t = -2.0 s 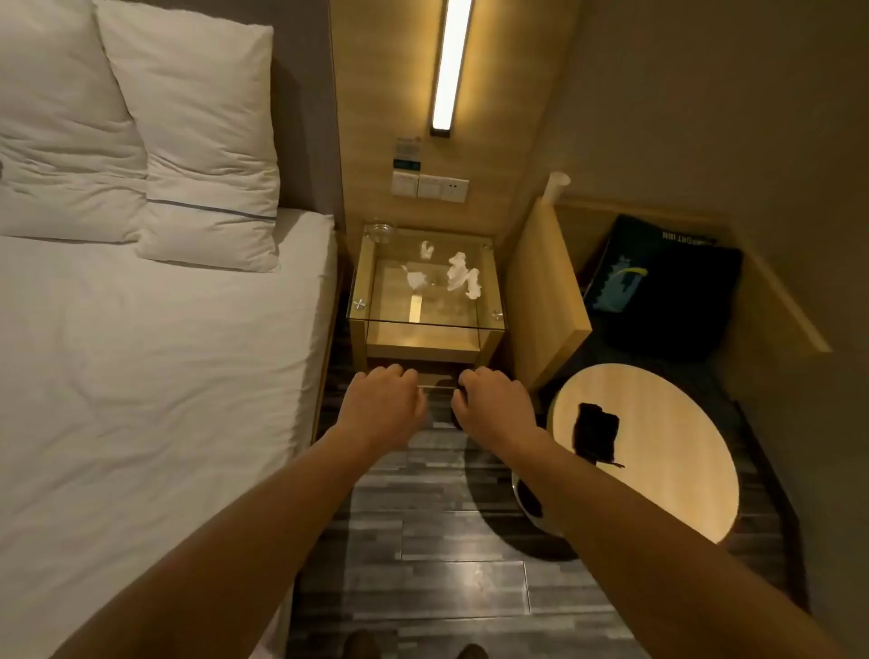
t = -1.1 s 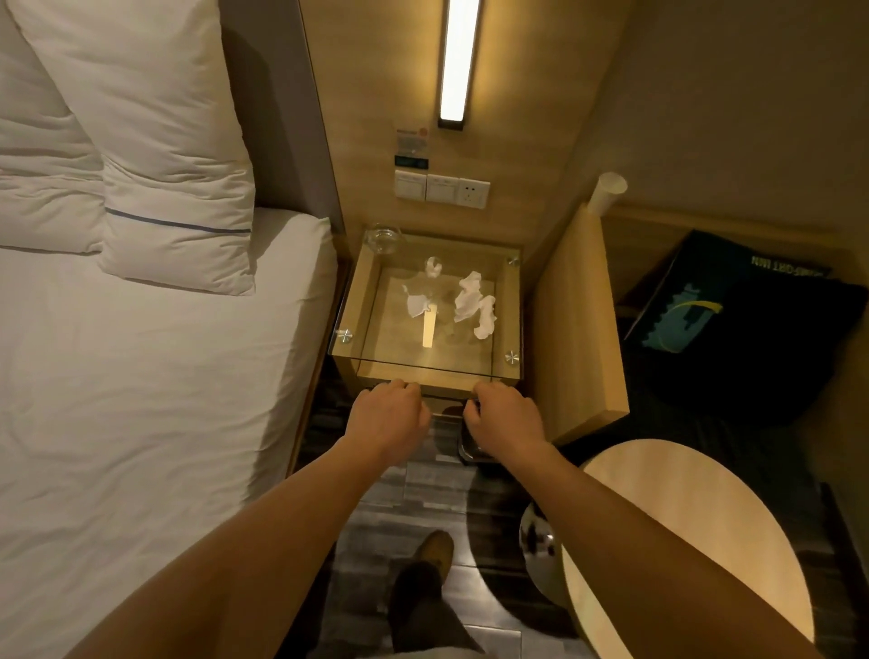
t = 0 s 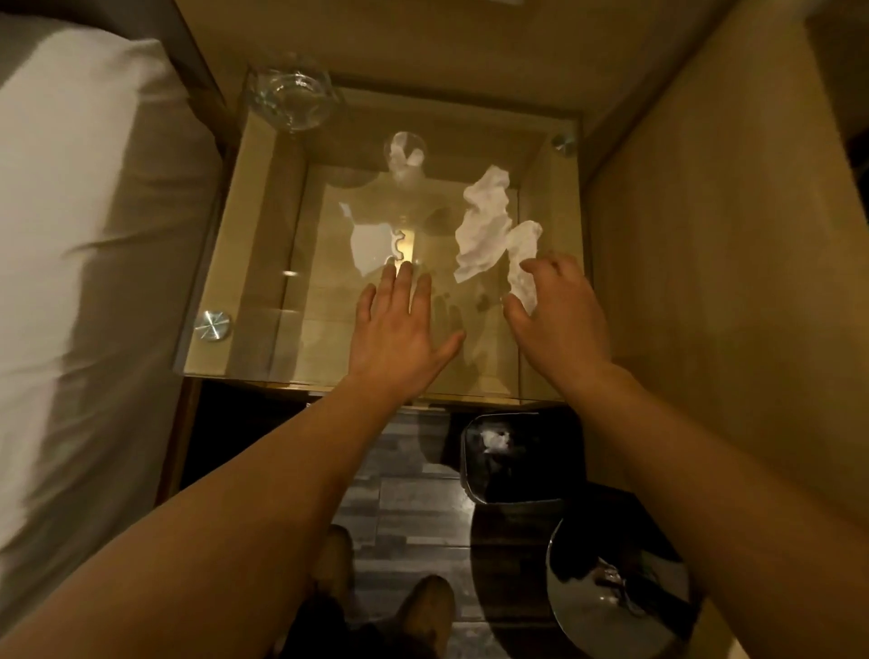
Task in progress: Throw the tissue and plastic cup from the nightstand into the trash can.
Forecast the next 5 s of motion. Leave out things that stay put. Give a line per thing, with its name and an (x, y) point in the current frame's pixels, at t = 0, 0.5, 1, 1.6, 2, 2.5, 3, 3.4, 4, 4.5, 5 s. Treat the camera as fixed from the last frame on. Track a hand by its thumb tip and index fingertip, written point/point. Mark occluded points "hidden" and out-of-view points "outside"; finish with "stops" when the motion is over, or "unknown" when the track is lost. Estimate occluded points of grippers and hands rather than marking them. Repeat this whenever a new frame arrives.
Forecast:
small crumpled white tissue: (523, 261) (513, 289) (588, 428) (533, 448) (509, 435) (509, 435) (509, 435) (509, 435) hidden hidden hidden
large crumpled white tissue: (482, 224) (482, 224) (482, 224) (482, 224) (482, 224) (490, 236) (570, 463) (524, 476) (500, 444) stops
clear plastic cup with tissue inside: (405, 156) (405, 156) (405, 156) (405, 156) (405, 156) (405, 156) (405, 156) (405, 156) (405, 156) (403, 150) (565, 298)
right hand: (506, 292)/(523, 261) (508, 295)/(513, 282) (579, 433)/(589, 419) (551, 464)/(566, 471) (502, 275)/(534, 250) (469, 250)/(481, 243) (542, 462)/(559, 457) (519, 475)/(537, 469) (423, 177)/(470, 152) (374, 156)/(409, 141) (531, 291)/(567, 272)

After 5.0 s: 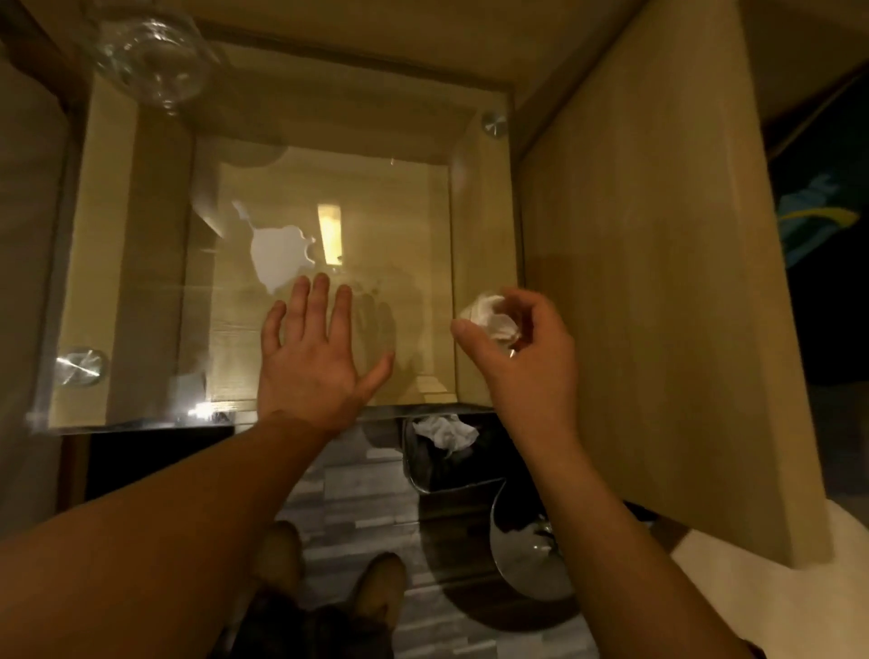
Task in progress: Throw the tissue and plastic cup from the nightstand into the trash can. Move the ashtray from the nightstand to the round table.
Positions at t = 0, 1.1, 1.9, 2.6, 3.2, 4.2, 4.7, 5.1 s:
clear plastic cup with tissue inside: (493, 323) (475, 473) hidden hidden hidden hidden hidden hidden
round glass ashtray: (153, 58) (153, 58) (153, 58) (158, 52) (170, 57) (850, 540) outside outside
left hand: (384, 345)/(333, 288) (388, 343)/(335, 282) (13, 83)/outside (110, 35)/(86, 34) (123, 48)/(111, 47) (851, 579)/(831, 444) outside outside
right hand: (456, 320)/(495, 291) (458, 488)/(487, 454) (157, 76)/(227, 42) (167, 67)/(195, 49) (188, 80)/(201, 60) outside outside outside

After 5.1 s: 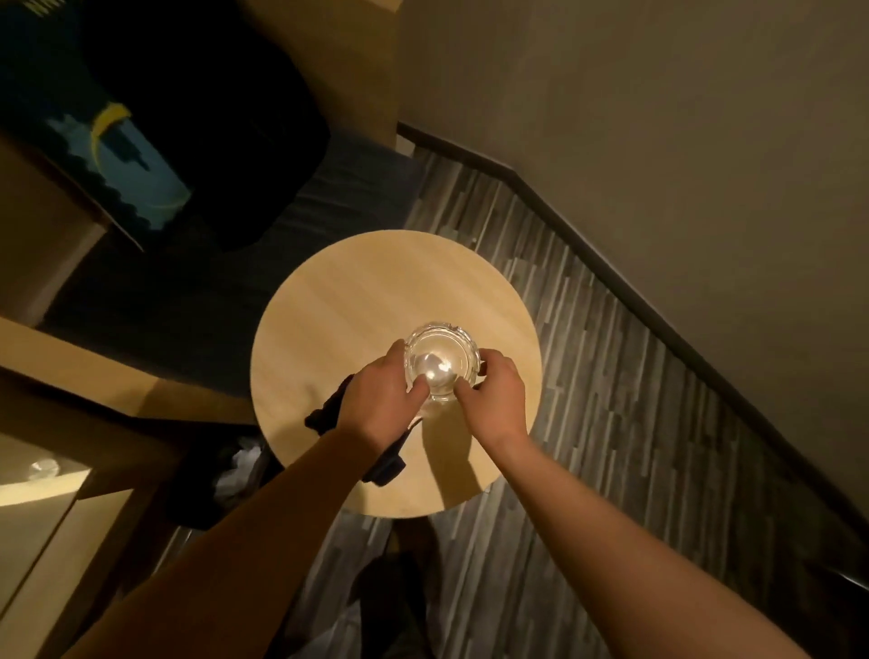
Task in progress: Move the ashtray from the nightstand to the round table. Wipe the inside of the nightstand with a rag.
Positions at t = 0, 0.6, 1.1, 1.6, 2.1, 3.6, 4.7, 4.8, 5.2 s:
black cloth rag: (358, 432) (358, 432) (358, 432) (364, 431) (296, 470) outside outside outside outside
left hand: (421, 369)/(406, 350) (417, 374)/(409, 355) (373, 376)/(352, 352) (352, 405)/(328, 395) (268, 452)/(254, 454) outside outside outside outside
right hand: (461, 381)/(471, 357) (453, 383)/(457, 366) (438, 401)/(451, 395) (375, 435)/(393, 432) (318, 464)/(328, 453) outside outside outside outside

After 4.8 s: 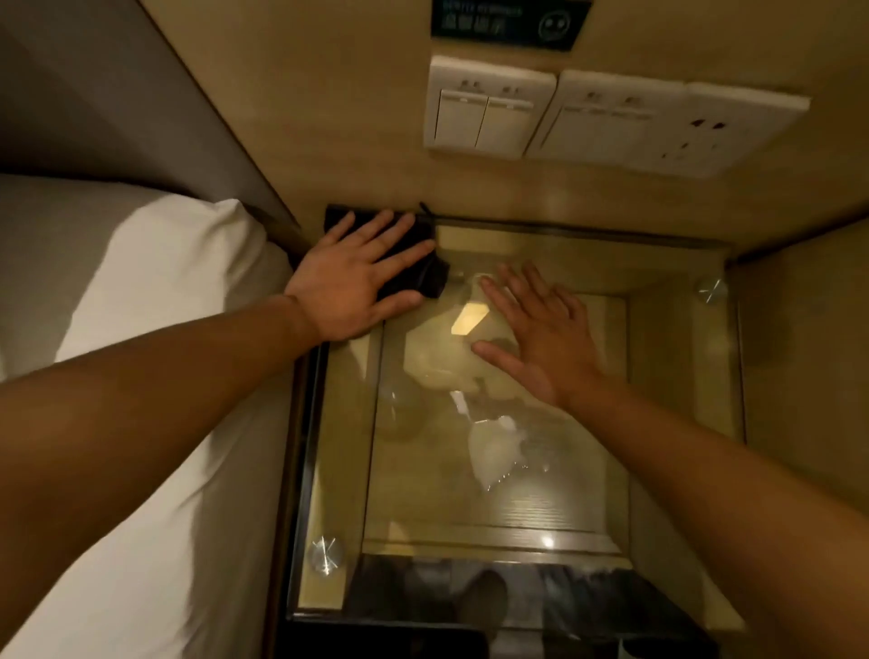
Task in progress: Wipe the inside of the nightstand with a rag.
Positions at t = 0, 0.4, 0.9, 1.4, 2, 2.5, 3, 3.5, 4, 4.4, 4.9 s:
black cloth rag: (388, 251) (379, 307) (366, 422) (364, 448) (357, 513) (345, 615) outside (484, 544) (470, 279) (437, 247) (445, 253)
left hand: (416, 292)/(429, 237) (409, 331)/(414, 281) (393, 449)/(399, 390) (392, 470)/(395, 410) (386, 535)/(388, 471) (371, 628)/(369, 566) outside/(463, 630) (439, 465)/(490, 453) (394, 334)/(374, 288) (407, 357)/(386, 300) (408, 355)/(385, 299)
right hand: (477, 340)/(487, 277) (477, 340)/(487, 278) (481, 341)/(492, 281) (503, 514)/(564, 408) (501, 515)/(565, 408) (501, 515)/(564, 408) (537, 605)/(528, 480) (480, 519)/(464, 502) (460, 289)/(463, 271) (434, 269)/(454, 225) (430, 282)/(412, 235)

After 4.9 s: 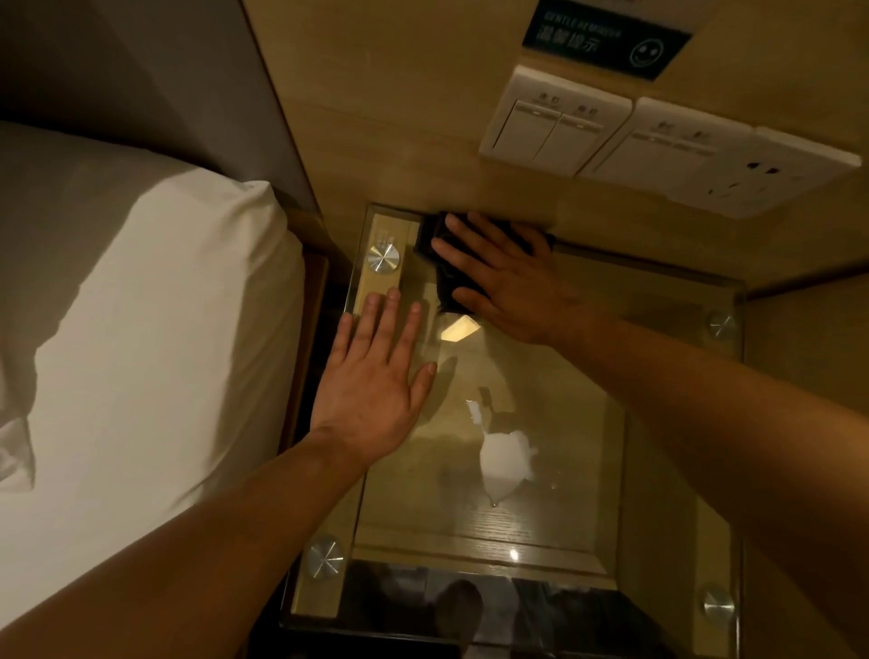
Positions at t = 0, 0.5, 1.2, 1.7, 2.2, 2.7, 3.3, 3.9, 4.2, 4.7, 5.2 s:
black cloth rag: (478, 261) (485, 283) (492, 373) (486, 435) (472, 514) (465, 581) (468, 638) (628, 403) (582, 279) (579, 277) (575, 352)
left hand: (429, 360)/(410, 300) (429, 360)/(410, 300) (428, 360)/(411, 300) (425, 360)/(412, 301) (430, 364)/(414, 304) (442, 424)/(428, 359) (457, 482)/(442, 414) (520, 416)/(502, 356) (512, 413)/(501, 356) stops
right hand: (457, 289)/(443, 240) (466, 306)/(444, 269) (471, 404)/(448, 359) (460, 467)/(438, 421) (451, 548)/(426, 501) (439, 621)/(414, 573) outside (667, 425)/(639, 363) (583, 312)/(568, 259) (571, 305)/(553, 262) (570, 385)/(547, 341)

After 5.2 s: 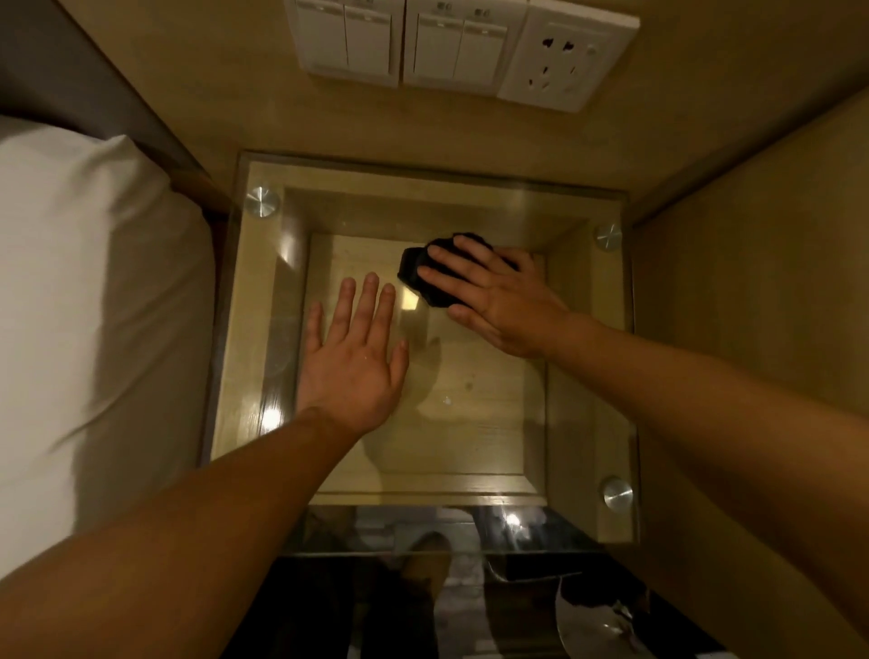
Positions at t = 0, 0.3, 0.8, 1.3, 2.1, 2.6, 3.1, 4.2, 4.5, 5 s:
black cloth rag: (455, 272) (467, 332) (464, 430) (457, 536) (593, 251) (540, 226) (542, 305) (540, 504) (554, 515) (595, 373)
left hand: (400, 336)/(382, 285) (400, 336)/(382, 286) (401, 338)/(380, 286) (403, 340)/(381, 286) (498, 349)/(482, 298) (496, 350)/(483, 298) (500, 349)/(484, 297) (502, 354)/(484, 297) (518, 351)/(496, 295) (543, 355)/(528, 305)
right hand: (453, 303)/(429, 265) (460, 368)/(438, 327) (458, 466)/(433, 427) (463, 563)/(423, 549) (603, 241)/(591, 210) (538, 256)/(523, 215) (544, 343)/(528, 300) (541, 556)/(525, 508) (567, 548)/(551, 513) (591, 390)/(590, 341)

